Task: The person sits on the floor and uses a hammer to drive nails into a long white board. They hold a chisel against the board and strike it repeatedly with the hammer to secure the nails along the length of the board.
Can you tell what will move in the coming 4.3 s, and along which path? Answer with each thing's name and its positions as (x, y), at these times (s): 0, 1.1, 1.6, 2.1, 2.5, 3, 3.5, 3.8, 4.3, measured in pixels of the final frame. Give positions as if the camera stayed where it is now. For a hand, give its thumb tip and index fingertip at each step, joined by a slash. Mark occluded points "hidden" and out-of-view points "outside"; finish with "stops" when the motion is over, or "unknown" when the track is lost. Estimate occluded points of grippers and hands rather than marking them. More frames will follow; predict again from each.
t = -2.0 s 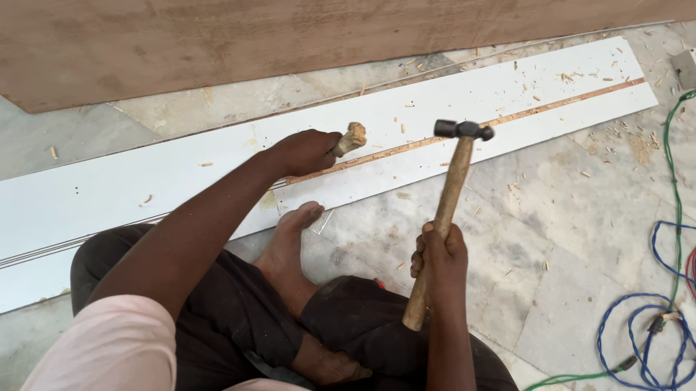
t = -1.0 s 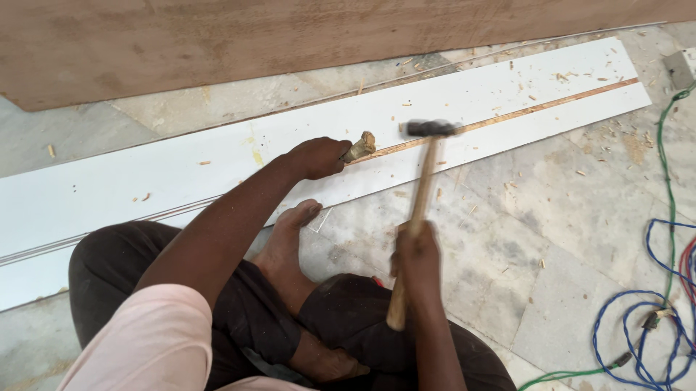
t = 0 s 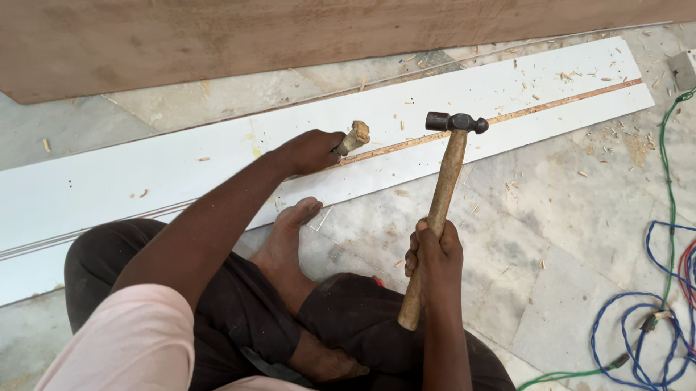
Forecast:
ball-peen hammer with wooden handle: (442, 195) (456, 183) (399, 205) (408, 218) (396, 217) (393, 217) (393, 218) (391, 217) (359, 205)
chisel with frayed wooden handle: (344, 147) (351, 148) (347, 153) (283, 109) (241, 135) (241, 146) (241, 154) (238, 152) (253, 153)
left hand: (339, 158)/(340, 149) (344, 159)/(345, 153) (338, 162)/(343, 157) (291, 125)/(293, 106) (262, 146)/(254, 138) (248, 147)/(248, 136) (250, 154)/(248, 148) (247, 156)/(248, 147) (260, 159)/(253, 145)
right hand: (421, 222)/(418, 229) (421, 222)/(421, 228) (384, 233)/(387, 239) (397, 229)/(397, 234) (385, 230)/(386, 234) (382, 230)/(385, 236) (381, 230)/(383, 236) (380, 231)/(383, 236) (350, 239)/(358, 241)

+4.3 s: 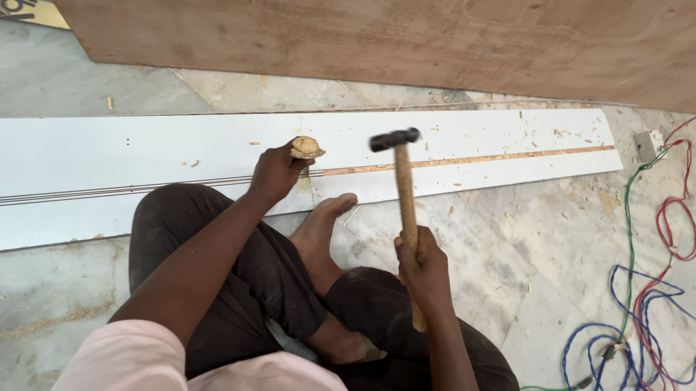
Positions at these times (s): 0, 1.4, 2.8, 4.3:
ball-peen hammer with wooden handle: (408, 211) (374, 181) (365, 206) (351, 165)
chisel with frayed wooden handle: (304, 154) (310, 152) (291, 150) (282, 153)
left hand: (311, 160)/(304, 148) (313, 157)/(309, 148) (302, 153)/(296, 150) (292, 157)/(295, 156)
right hand: (397, 238)/(400, 242) (373, 222)/(386, 215) (365, 244)/(372, 243) (372, 205)/(389, 197)

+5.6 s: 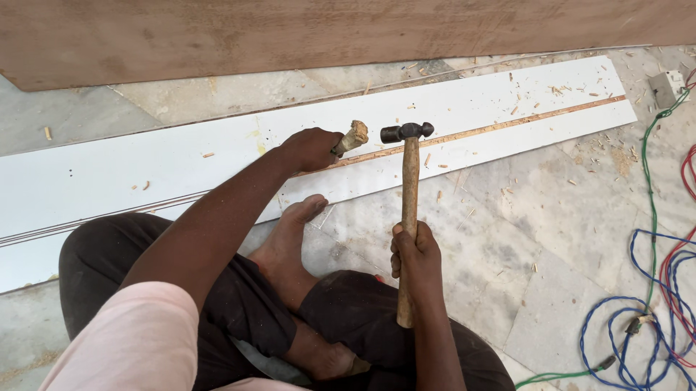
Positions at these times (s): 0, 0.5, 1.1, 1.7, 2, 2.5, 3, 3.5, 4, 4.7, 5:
ball-peen hammer with wooden handle: (409, 204) (436, 198) (397, 215) (412, 205) (398, 210) (382, 217) (548, 301) (329, 178) (283, 241) (257, 243) (263, 238)
chisel with frayed wooden handle: (343, 146) (348, 152) (342, 151) (341, 150) (343, 151) (132, 102) (275, 33) (49, 95) (162, 160) (194, 165) (191, 169)
left hand: (332, 159)/(338, 152) (333, 162)/(338, 157) (327, 164)/(331, 158) (327, 164)/(333, 153) (326, 163)/(332, 155) (163, 117)/(157, 115) (303, 47)/(292, 26) (69, 113)/(54, 92) (175, 165)/(173, 152) (206, 165)/(207, 156) (207, 166)/(207, 159)
right hand: (398, 226)/(396, 236) (416, 221)/(414, 230) (386, 229)/(387, 234) (397, 223)/(397, 230) (386, 228)/(388, 234) (378, 232)/(380, 234) (534, 293)/(525, 297) (326, 198)/(329, 199) (281, 236)/(275, 242) (238, 262)/(246, 247) (242, 257)/(250, 243)

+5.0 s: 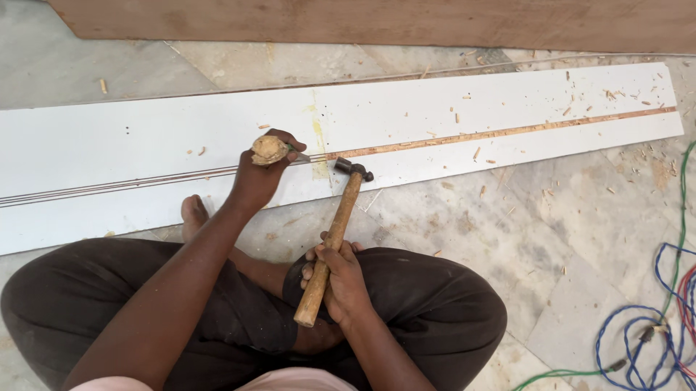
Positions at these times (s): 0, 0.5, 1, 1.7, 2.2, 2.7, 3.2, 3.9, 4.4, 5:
ball-peen hammer with wooden handle: (337, 230) (338, 232) (338, 236) (387, 196) (359, 199) (378, 198) (385, 187) (336, 195) (372, 191) (333, 186)
chisel with frayed wooden handle: (281, 153) (284, 150) (283, 147) (299, 150) (306, 150) (314, 148) (301, 158) (292, 157) (272, 156) (286, 164)
left hand: (297, 153)/(296, 146) (301, 152)/(300, 146) (298, 154)/(298, 147) (305, 156)/(303, 134) (313, 156)/(309, 144) (316, 154)/(312, 147) (308, 163)/(306, 154) (303, 161)/(305, 156) (289, 147)/(286, 152) (299, 167)/(299, 160)
right hand: (320, 247)/(320, 233) (320, 250)/(321, 236) (321, 255)/(323, 241) (373, 264)/(385, 234) (381, 277)/(397, 249) (393, 274)/(406, 257) (400, 268)/(416, 247) (372, 265)/(389, 249) (381, 256)/(390, 251) (359, 252)/(376, 242)

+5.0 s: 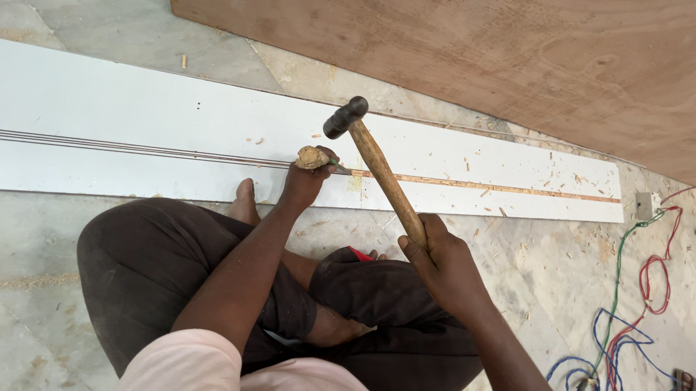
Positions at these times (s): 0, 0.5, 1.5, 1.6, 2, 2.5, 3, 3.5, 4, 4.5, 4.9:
ball-peen hammer with wooden handle: (387, 182) (380, 183) (367, 189) (368, 175) (344, 175) (325, 171) (415, 165) (388, 174) (342, 175) (347, 164) (344, 162)
chisel with frayed wooden handle: (323, 162) (325, 167) (318, 174) (328, 168) (310, 168) (309, 173) (337, 161) (335, 165) (330, 166) stops
right hand: (402, 239)/(412, 236) (403, 238)/(415, 224) (399, 222)/(415, 208) (404, 218)/(421, 205) (390, 227)/(407, 210) (380, 212)/(393, 195) (437, 209)/(455, 201) (413, 220)/(430, 207) (389, 223)/(402, 205) (397, 212)/(412, 192) (394, 212)/(408, 192)

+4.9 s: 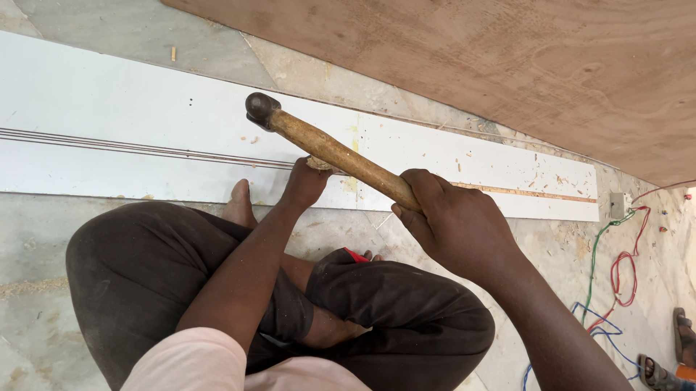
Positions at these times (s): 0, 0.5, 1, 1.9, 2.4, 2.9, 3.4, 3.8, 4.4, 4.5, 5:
ball-peen hammer with wooden handle: (346, 159) (362, 178) (384, 179) (419, 207) (469, 196) hidden hidden hidden outside stops
chisel with frayed wooden handle: (321, 165) (316, 165) (329, 176) (277, 153) (285, 131) (288, 120) (296, 159) (380, 261) (498, 323) (497, 314) (334, 151)
left hand: (335, 169)/(331, 165) (331, 168)/(334, 161) (341, 180)/(338, 166) (292, 163)/(287, 149) (300, 147)/(300, 129) (304, 136)/(305, 119) (341, 189)/(340, 174) (510, 262)/(506, 217) (579, 290)/(575, 228) (578, 267)/(582, 210) (333, 169)/(330, 137)
right hand: (396, 210)/(410, 190) (399, 217)/(415, 199) (414, 213)/(431, 200) (411, 206)/(418, 198) (321, 168)/(324, 131) (310, 158)/(311, 123) (274, 157)/(273, 123) (207, 160)/(201, 125) (234, 163)/(233, 132) (268, 159)/(271, 129) (335, 163)/(346, 130)

